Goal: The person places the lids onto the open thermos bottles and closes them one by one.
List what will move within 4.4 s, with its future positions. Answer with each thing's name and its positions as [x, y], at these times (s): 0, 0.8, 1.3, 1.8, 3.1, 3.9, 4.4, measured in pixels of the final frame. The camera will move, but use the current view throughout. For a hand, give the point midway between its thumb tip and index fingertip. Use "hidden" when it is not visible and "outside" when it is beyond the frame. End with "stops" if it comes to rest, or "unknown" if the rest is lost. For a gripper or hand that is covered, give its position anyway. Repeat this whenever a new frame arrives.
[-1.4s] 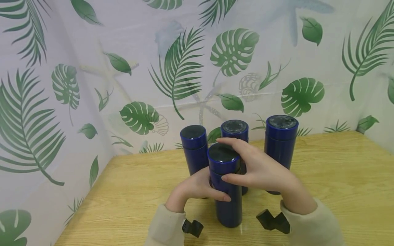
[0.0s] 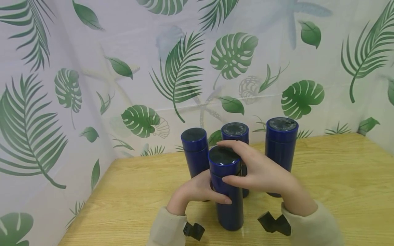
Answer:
blue thermos lid with black top: [225, 161] [225, 159] [226, 160] [226, 160] [228, 159] [229, 161] [217, 165]
blue thermos bottle: [229, 201] [229, 200] [230, 200] [231, 201] [230, 200] [231, 201] [222, 205]
left hand: [237, 180] [237, 180] [238, 181] [238, 181] [239, 182] [240, 182] [229, 183]

